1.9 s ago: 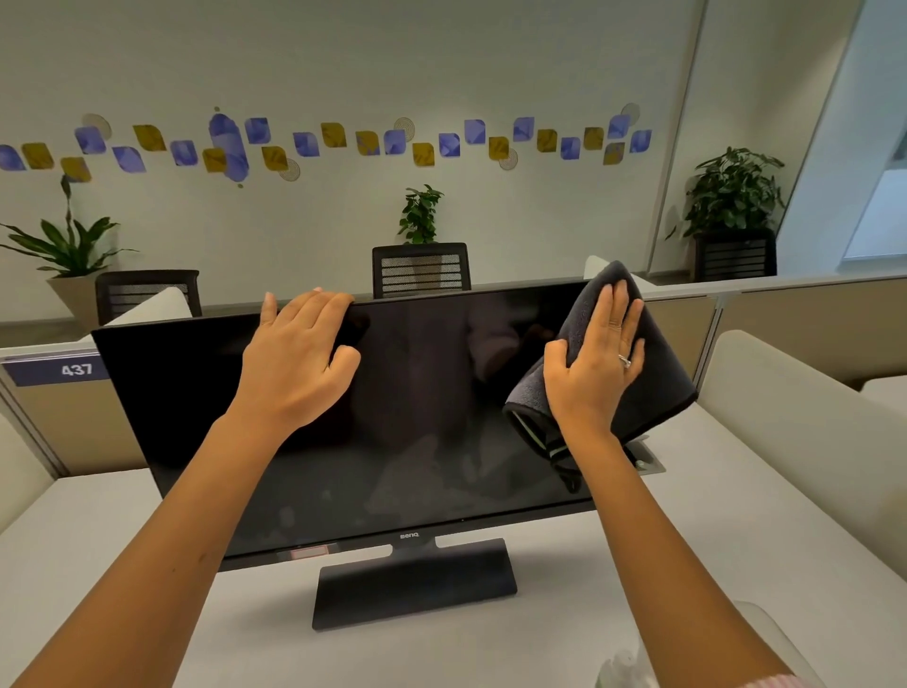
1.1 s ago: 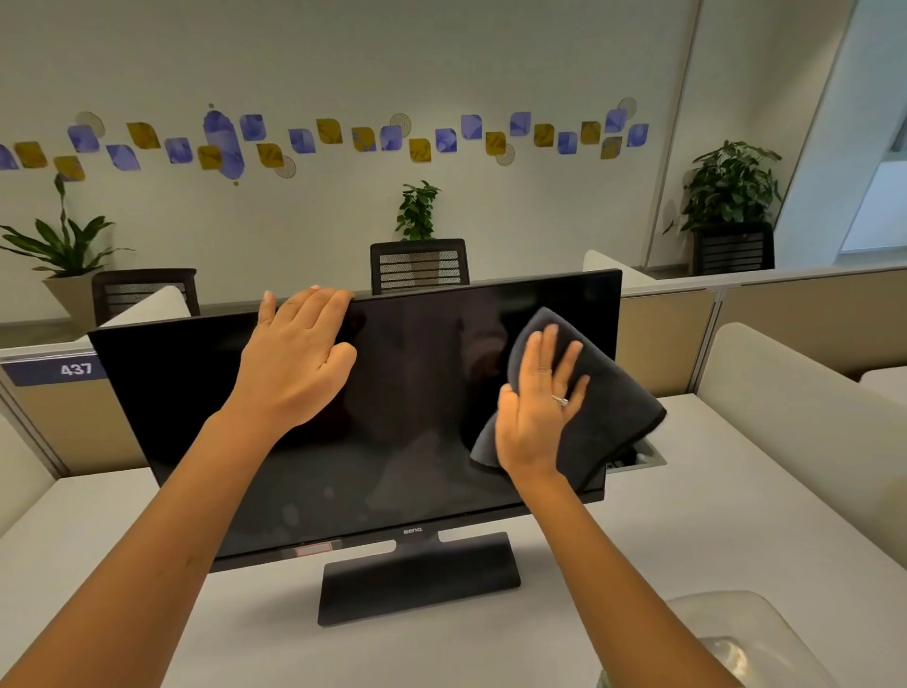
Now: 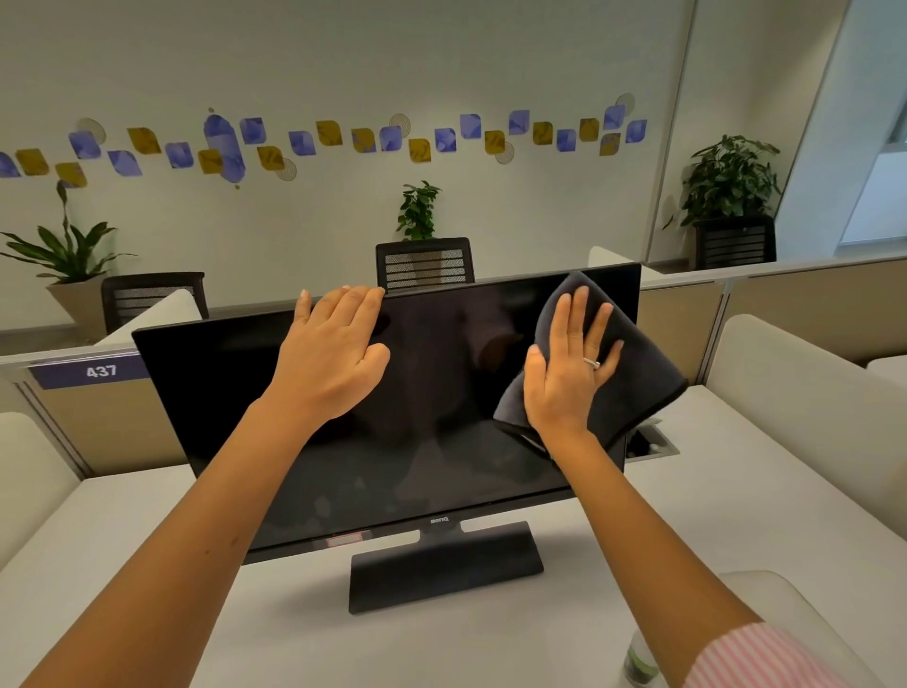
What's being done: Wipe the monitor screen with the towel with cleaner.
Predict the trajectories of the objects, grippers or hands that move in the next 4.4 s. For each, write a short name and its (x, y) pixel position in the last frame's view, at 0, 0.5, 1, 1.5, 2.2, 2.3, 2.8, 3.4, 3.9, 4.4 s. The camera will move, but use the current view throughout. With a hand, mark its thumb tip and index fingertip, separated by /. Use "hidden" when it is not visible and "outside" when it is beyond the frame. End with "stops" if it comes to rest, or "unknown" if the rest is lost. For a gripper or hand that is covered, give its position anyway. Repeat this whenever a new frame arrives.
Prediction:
dark gray towel: (595, 369) (441, 413) (504, 440) (394, 402) (257, 473) (267, 503) (277, 545) (275, 428) (319, 541) (293, 589)
left hand: (375, 340)/(378, 288) (358, 343)/(370, 289) (172, 372)/(183, 315) (151, 363)/(170, 317) (140, 448)/(180, 415) (150, 462)/(189, 431) (178, 489)/(204, 464) (178, 490)/(211, 463) (177, 491)/(208, 467) (179, 497)/(209, 473)
right hand: (533, 343)/(564, 297) (360, 409)/(366, 353) (461, 437)/(474, 378) (344, 403)/(355, 338) (181, 474)/(189, 419) (197, 503)/(200, 446) (219, 544)/(224, 484) (229, 427)/(234, 366) (265, 544)/(272, 488) (230, 599)/(232, 543)

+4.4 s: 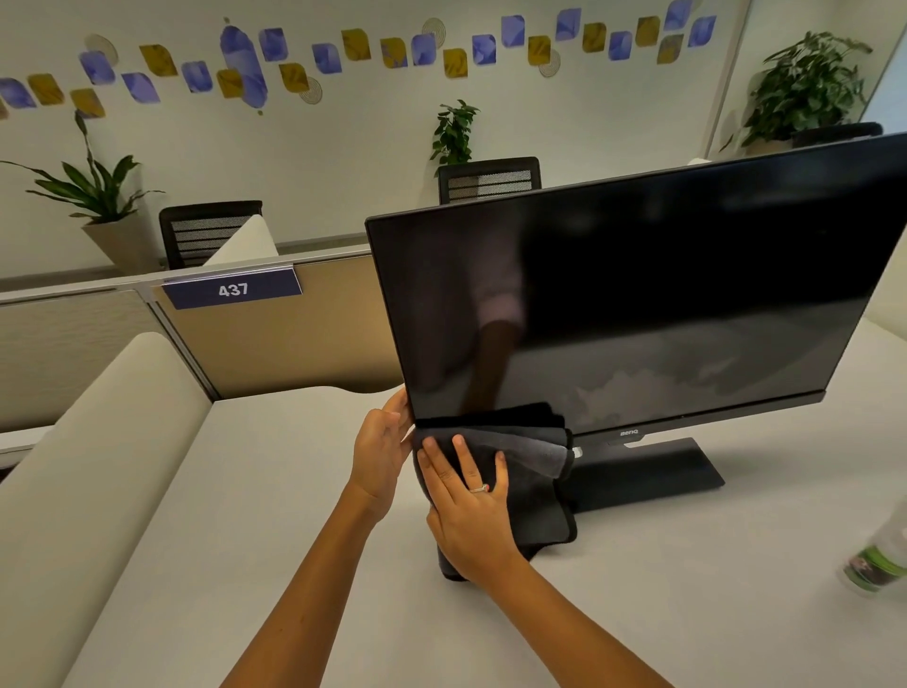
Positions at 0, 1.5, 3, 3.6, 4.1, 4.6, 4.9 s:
dark gray towel: (496, 496) (532, 531) (598, 433) (693, 418) (565, 454) (631, 438) (705, 423)
left hand: (393, 404)/(415, 381) (408, 401)/(416, 379) (436, 413)/(409, 381) (432, 419)/(407, 388) (449, 416)/(417, 379) (433, 361)/(380, 326) (547, 291)/(519, 216)
right hand: (432, 505)/(427, 453) (470, 534)/(478, 480) (570, 391)/(634, 379) (663, 376)/(727, 373) (518, 418)/(575, 401) (599, 397)/(655, 378) (684, 377)/(736, 365)

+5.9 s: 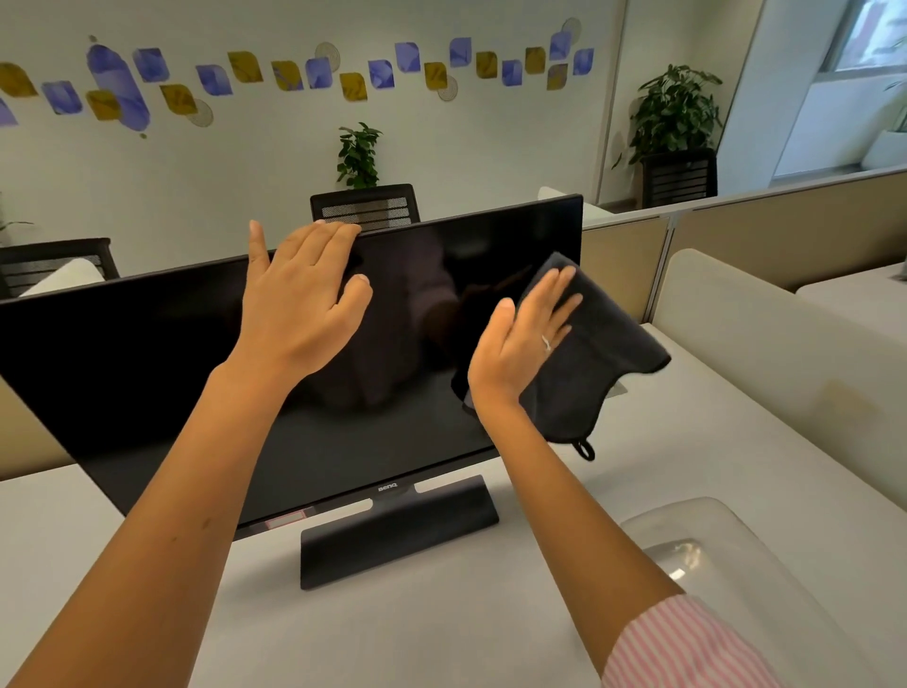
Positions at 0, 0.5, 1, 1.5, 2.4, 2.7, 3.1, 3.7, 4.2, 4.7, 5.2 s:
dark gray towel: (570, 355) (569, 334) (542, 442) (522, 465) (447, 492) (488, 442) (485, 370) (310, 374) (368, 448) (420, 504) outside
left hand: (354, 270)/(353, 224) (349, 274)/(355, 225) (345, 276)/(353, 224) (344, 278)/(354, 225) (125, 314)/(139, 253) (71, 335)/(92, 274) (68, 339)/(86, 274) (68, 334)/(87, 272) (63, 334)/(86, 273) (72, 342)/(77, 270) (298, 562)/(298, 504)
right hand: (514, 301)/(556, 272) (523, 301)/(553, 269) (515, 398)/(559, 385) (493, 436)/(534, 422) (369, 481)/(417, 445) (432, 408)/(484, 379) (409, 328)/(469, 296) (208, 404)/(216, 343) (317, 501)/(283, 449) (367, 535)/(364, 472) (381, 601)/(349, 561)

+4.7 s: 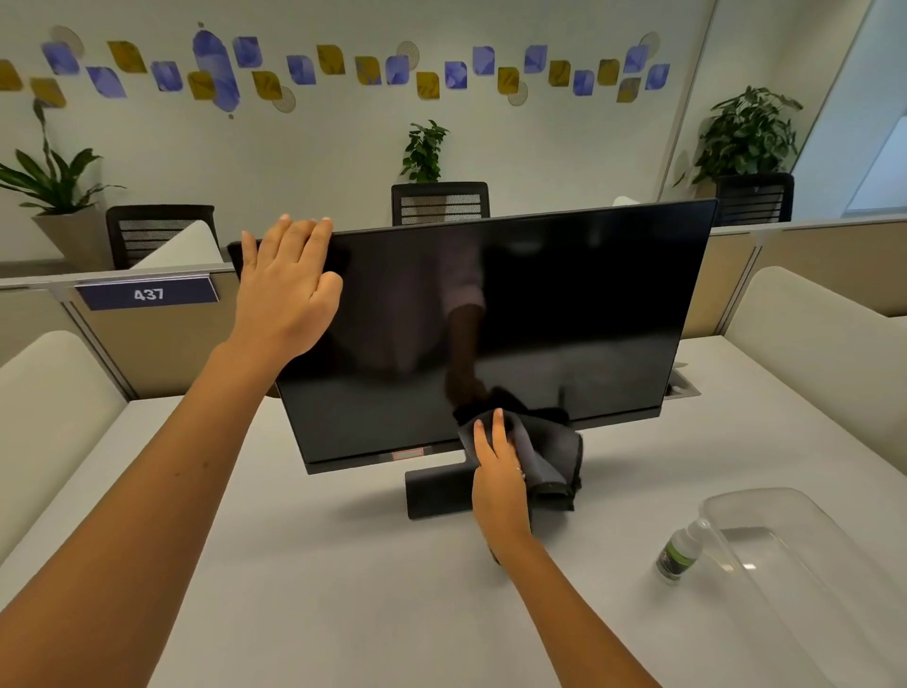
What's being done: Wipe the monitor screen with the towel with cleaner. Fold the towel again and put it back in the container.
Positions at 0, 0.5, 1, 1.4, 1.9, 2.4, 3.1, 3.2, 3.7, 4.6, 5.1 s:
dark gray towel: (527, 457) (560, 633) outside (673, 678) outside outside outside outside outside outside outside
left hand: (323, 273)/(322, 219) (467, 470)/(459, 428) (572, 541)/(562, 507) (563, 535)/(559, 508) (455, 595)/(463, 586) (431, 607)/(428, 594) outside outside outside/(501, 666) outside (710, 675)/(679, 617)
right hand: (478, 477)/(479, 424) (521, 516)/(491, 482) (592, 548)/(570, 524) (608, 606)/(589, 553) (627, 575)/(623, 537) (565, 589)/(555, 561) outside outside outside/(539, 652) outside/(594, 669) (694, 607)/(687, 528)

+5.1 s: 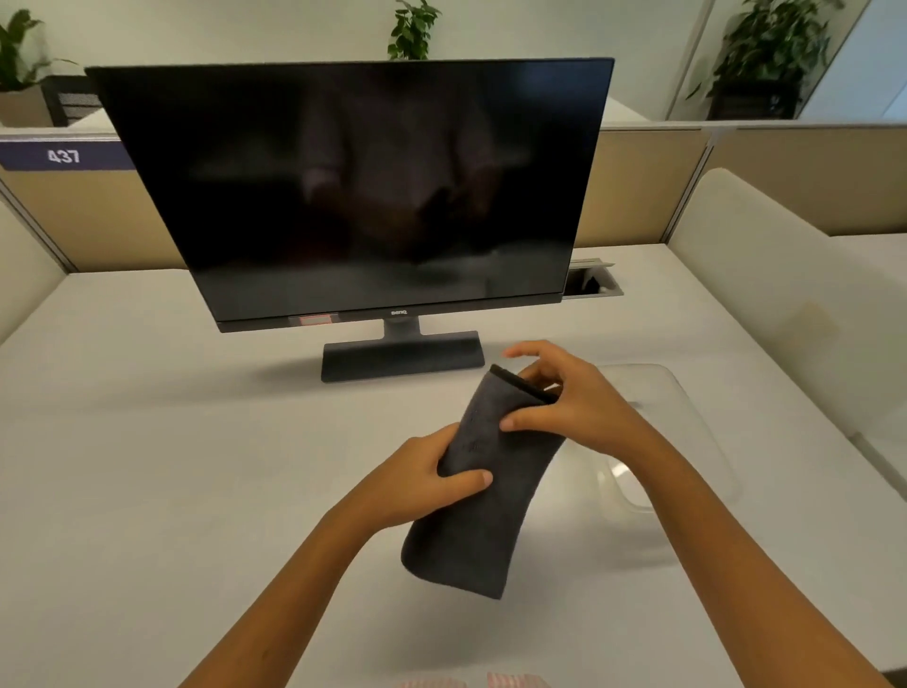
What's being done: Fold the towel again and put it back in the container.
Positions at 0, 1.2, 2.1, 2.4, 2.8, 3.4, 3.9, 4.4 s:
dark gray towel: (486, 482) (737, 439) (697, 440) (694, 442) (679, 444) (696, 445) stops
small white spray bottle with green label: (547, 410) (547, 410) (547, 410) (547, 410) (547, 410) (547, 410) (599, 339) (587, 398)
left hand: (496, 463)/(494, 431) (647, 471)/(613, 430) (640, 475)/(618, 425) (637, 474)/(615, 426) (641, 473)/(618, 424) (679, 496)/(624, 444) stops
right hand: (496, 417)/(503, 357) (681, 403)/(674, 407) (657, 445)/(657, 387) (664, 489)/(624, 398) (662, 493)/(621, 403) (547, 392)/(542, 367) (612, 309)/(611, 301) (590, 371)/(589, 366)

